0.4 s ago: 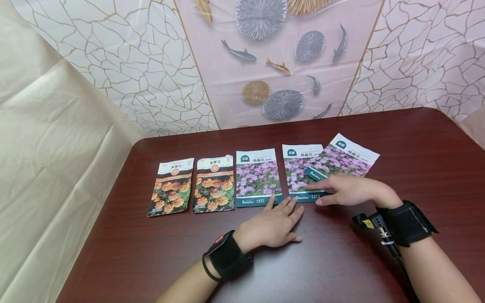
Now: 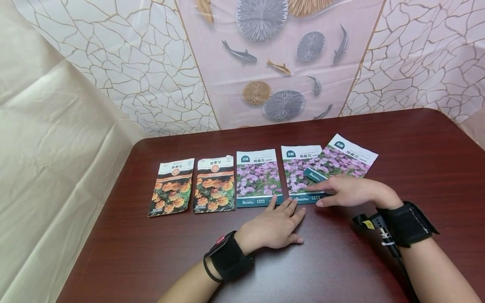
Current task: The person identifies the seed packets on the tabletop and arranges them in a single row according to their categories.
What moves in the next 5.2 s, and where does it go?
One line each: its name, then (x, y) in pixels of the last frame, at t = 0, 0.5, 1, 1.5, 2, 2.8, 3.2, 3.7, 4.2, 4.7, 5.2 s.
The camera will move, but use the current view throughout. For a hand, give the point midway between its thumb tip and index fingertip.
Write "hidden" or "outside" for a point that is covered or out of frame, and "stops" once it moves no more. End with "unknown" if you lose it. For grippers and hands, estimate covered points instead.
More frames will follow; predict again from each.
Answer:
purple flower seed packet: (341, 165) (341, 165) (341, 167) (341, 166) (341, 164) (345, 161) (330, 161) (318, 168) (315, 161) (310, 157) (308, 154)
right hand: (314, 196) (317, 183) (358, 153) (374, 148) (369, 156) (367, 159) (358, 153) (346, 156) (337, 154) (327, 161) (331, 164)

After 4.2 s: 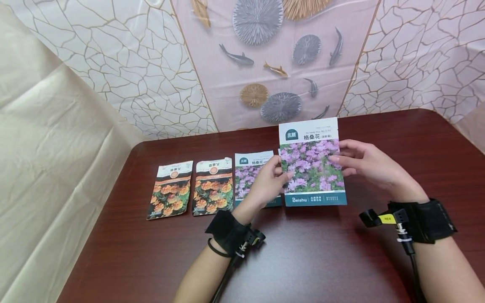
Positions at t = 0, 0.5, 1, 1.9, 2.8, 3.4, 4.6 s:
purple flower seed packet: (312, 162) (307, 158) (305, 155) (344, 138) (361, 160) (359, 166) hidden
left hand: (290, 172) (288, 169) (292, 167) (284, 158) (286, 162) (304, 182) unknown
right hand: (333, 154) (324, 162) (328, 165) (364, 151) (377, 164) (379, 168) unknown

